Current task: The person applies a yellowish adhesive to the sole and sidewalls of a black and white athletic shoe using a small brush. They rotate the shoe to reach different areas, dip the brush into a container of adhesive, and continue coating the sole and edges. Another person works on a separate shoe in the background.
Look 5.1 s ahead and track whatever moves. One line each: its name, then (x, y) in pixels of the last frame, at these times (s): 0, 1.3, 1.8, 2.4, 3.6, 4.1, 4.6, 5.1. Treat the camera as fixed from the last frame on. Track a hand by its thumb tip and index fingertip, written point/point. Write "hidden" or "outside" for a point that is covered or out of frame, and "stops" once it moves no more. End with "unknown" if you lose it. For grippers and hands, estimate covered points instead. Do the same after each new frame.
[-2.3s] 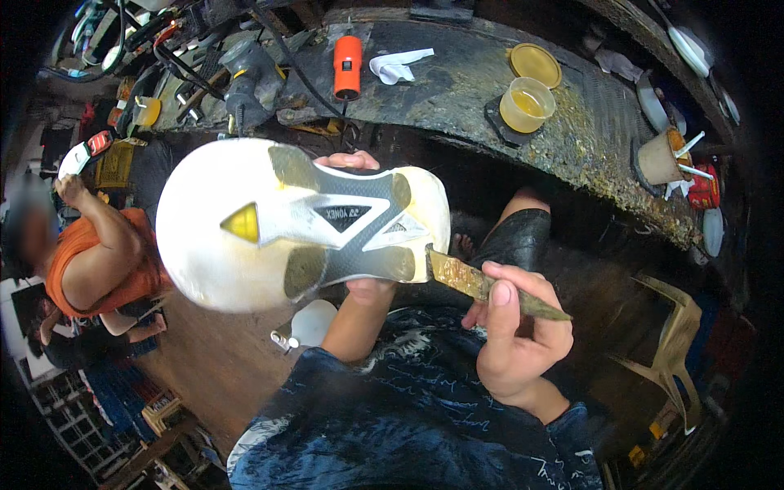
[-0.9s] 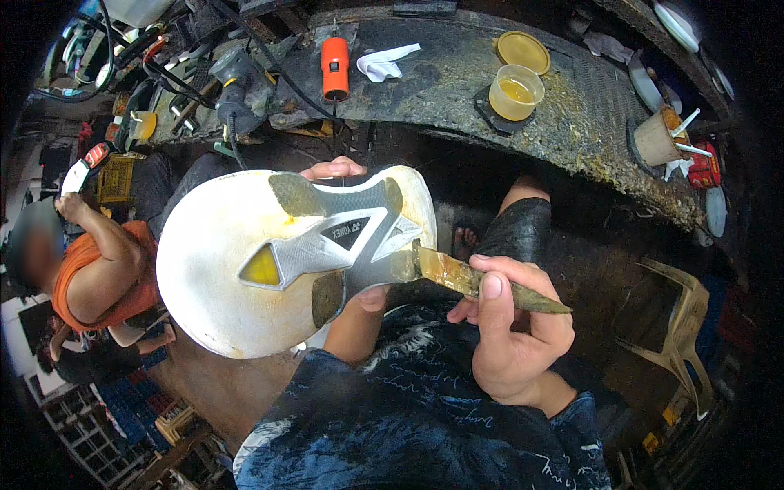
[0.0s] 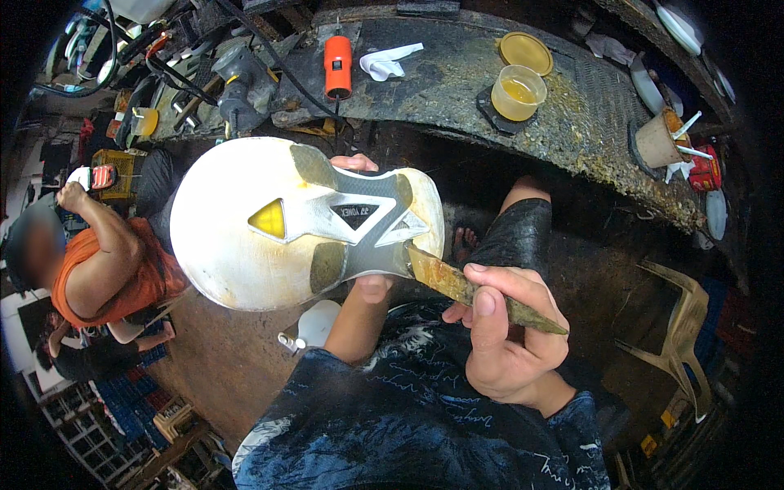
black and white athletic shoe: (309, 225) (329, 175) (340, 168) (366, 161) (356, 146) stops
glue-crusted flat brush: (484, 294) (475, 268) (474, 253) (476, 234) (503, 230) (501, 244) (493, 259) (486, 263)
left hand: (378, 295)/(316, 160) (343, 247)/(347, 168) (357, 229)/(336, 170) (364, 193)/(341, 156) (393, 182)/(302, 150) (397, 176)/(296, 149) (407, 175)/(293, 148) (408, 176)/(295, 146)
right hand: (471, 290)/(473, 270) (462, 272)/(469, 249) (460, 259)/(462, 234) (466, 239)/(468, 218) (517, 232)/(503, 207) (506, 246)/(500, 223) (484, 263)/(486, 243) (474, 272)/(473, 249)

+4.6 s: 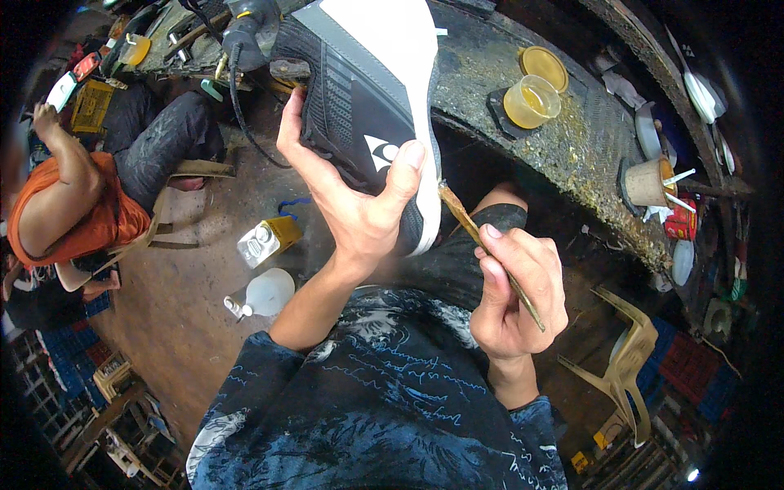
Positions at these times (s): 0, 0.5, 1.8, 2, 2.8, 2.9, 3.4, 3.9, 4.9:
black and white athletic shoe: (374, 104) (376, 106) (380, 106) (384, 105) (385, 103) (386, 104) (388, 104) (398, 117) (387, 160)
glue-crusted flat brush: (492, 254) (485, 256) (500, 248) (514, 245) (503, 253) (504, 254) (510, 254) (521, 223) (579, 105)
left hand: (418, 150)/(298, 94) (419, 151)/(301, 93) (413, 140)/(317, 91) (417, 145)/(314, 91) (425, 146)/(306, 88) (423, 145)/(308, 90) (426, 151)/(307, 89) (396, 145)/(346, 100) (324, 119)/(411, 127)
right hand: (479, 256)/(492, 236) (465, 263)/(480, 240) (493, 262)/(508, 243) (512, 246)/(520, 226) (491, 253)/(503, 238) (490, 255)/(501, 240) (497, 250)/(507, 236) (528, 232)/(527, 205) (589, 104)/(585, 100)

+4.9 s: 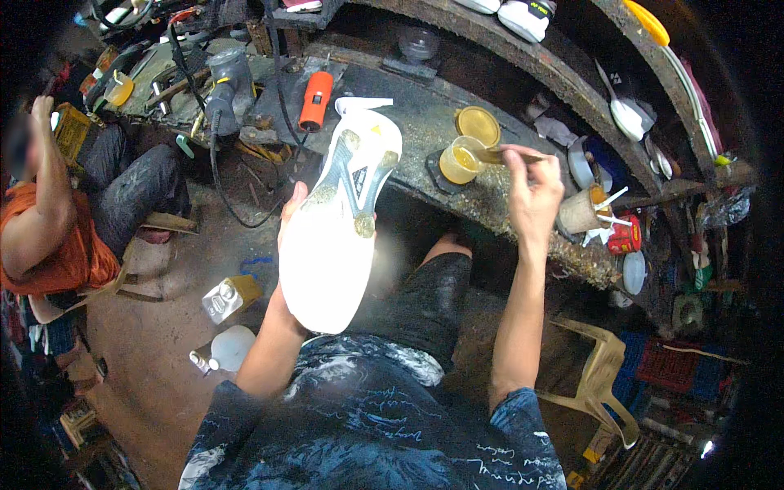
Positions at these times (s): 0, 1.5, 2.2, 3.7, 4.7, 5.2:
black and white athletic shoe: (341, 220) (348, 204) (372, 216) (367, 228) (365, 227) (376, 223)
glue-crusted flat brush: (505, 156) (453, 276) (421, 222) (416, 217) (404, 231) (417, 246)
left hand: (287, 184)/(360, 191) (317, 165)/(362, 173) (339, 183)/(372, 193) (343, 178)/(395, 188) (336, 172)/(379, 177) (358, 171)/(393, 195)
right hand: (513, 153)/(510, 151) (479, 244)/(443, 253) (428, 216)/(421, 204) (415, 218)/(410, 204) (414, 232)/(402, 217) (420, 247)/(416, 232)

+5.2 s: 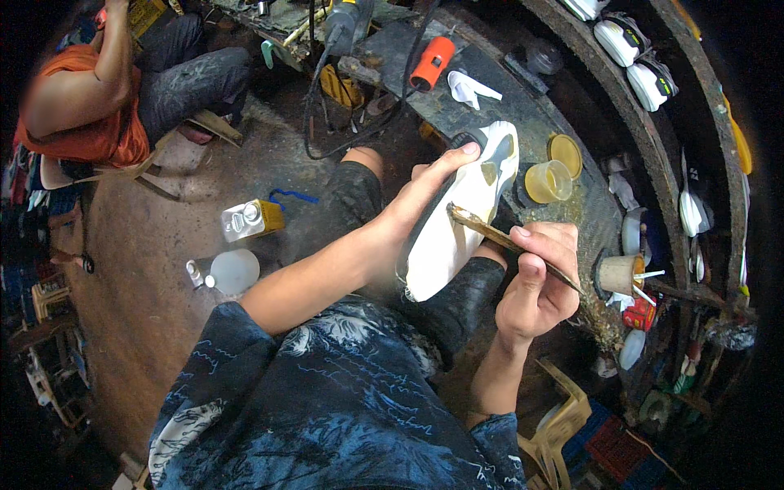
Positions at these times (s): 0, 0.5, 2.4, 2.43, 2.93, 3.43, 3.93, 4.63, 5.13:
black and white athletic shoe: (462, 206) (467, 210) (425, 194) (429, 193) (389, 191) (396, 196) (417, 190) (439, 224) (443, 231)
glue-crusted flat brush: (514, 247) (538, 248) (531, 197) (540, 196) (578, 188) (597, 209) (583, 218) (515, 260) (527, 270)
left hand: (470, 149)/(485, 186) (477, 149)/(503, 183) (416, 253)/(423, 215) (412, 248)/(419, 212) (376, 220)/(380, 183) (394, 237)/(398, 202) (432, 243)/(427, 172) (441, 247)/(452, 174) (438, 233)/(460, 192)
right hand: (519, 250)/(517, 234) (541, 263)/(542, 242) (455, 261)/(530, 179) (469, 261)/(545, 183) (585, 182)/(582, 180) (605, 206)/(592, 200) (599, 226)/(586, 217) (559, 257)/(530, 245) (566, 272)/(540, 256)

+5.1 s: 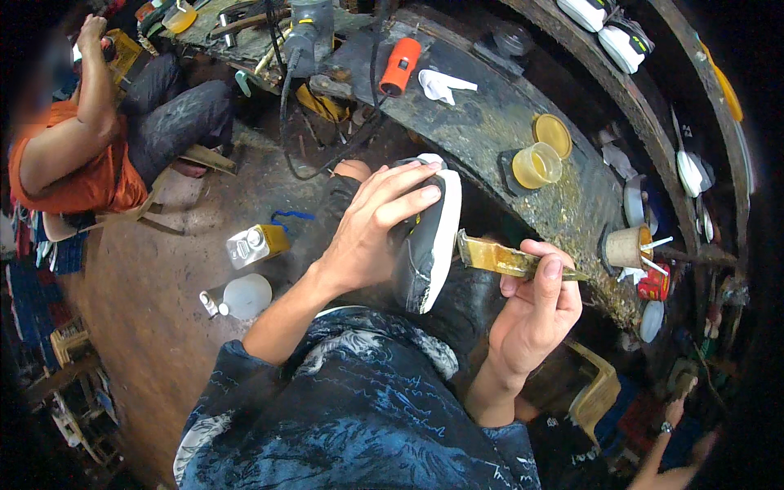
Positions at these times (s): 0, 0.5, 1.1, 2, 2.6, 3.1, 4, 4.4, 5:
black and white athletic shoe: (429, 235) (449, 227) (456, 207) (475, 197) (480, 196) (483, 197) (498, 207) (494, 212) (491, 218)
glue-crusted flat brush: (517, 263) (548, 285) (553, 280) (560, 303) (555, 314) (559, 323) (581, 325) (580, 318) (576, 303)
left hand: (427, 237)/(436, 195) (435, 221)/(463, 200) (438, 208)/(476, 182) (436, 199)/(507, 182) (436, 193)/(514, 178) (444, 196)/(518, 171) (474, 216)/(533, 150) (480, 245)/(525, 149) (479, 269)/(518, 159)
right hand: (557, 261)/(529, 247) (587, 290)/(563, 269) (577, 281)/(561, 265) (578, 308)/(572, 288) (558, 314)/(565, 301) (565, 336)/(567, 309) (592, 353)/(589, 306) (589, 344)/(588, 299) (583, 312)/(584, 288)

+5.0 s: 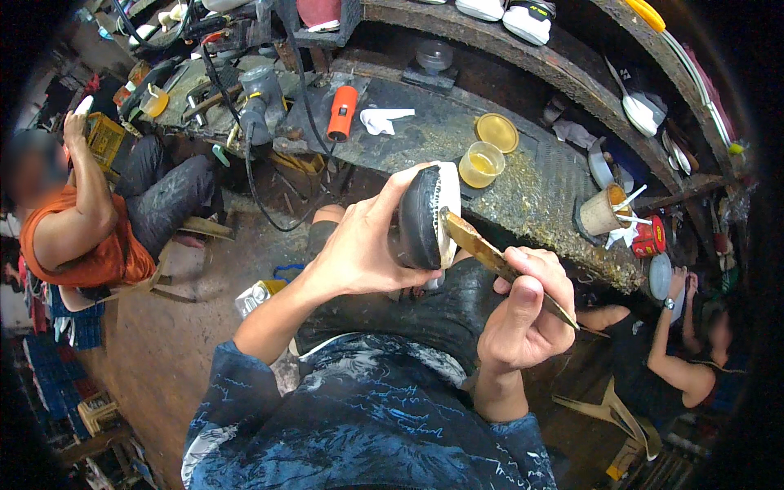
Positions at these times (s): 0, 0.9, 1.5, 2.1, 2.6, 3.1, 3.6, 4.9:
black and white athletic shoe: (426, 220) (426, 246) (422, 253) (418, 254) (419, 267) (419, 261) (408, 262) (391, 269)
glue-crusted flat brush: (508, 269) (500, 255) (496, 259) (493, 267) (492, 261) (502, 242) (467, 254) (611, 289)
left hand: (433, 269)/(432, 163) (432, 295)/(422, 185) (433, 295)/(423, 200) (431, 284)/(425, 214) (425, 279)/(414, 201) (423, 278)/(412, 206) (382, 288)/(407, 226) (354, 274)/(385, 230)
right hand: (517, 276)/(515, 254) (497, 260)/(505, 240) (494, 263)/(500, 246) (494, 269)/(497, 255) (494, 258)/(494, 247) (517, 244)/(507, 229) (484, 245)/(472, 241) (549, 351)/(560, 387)

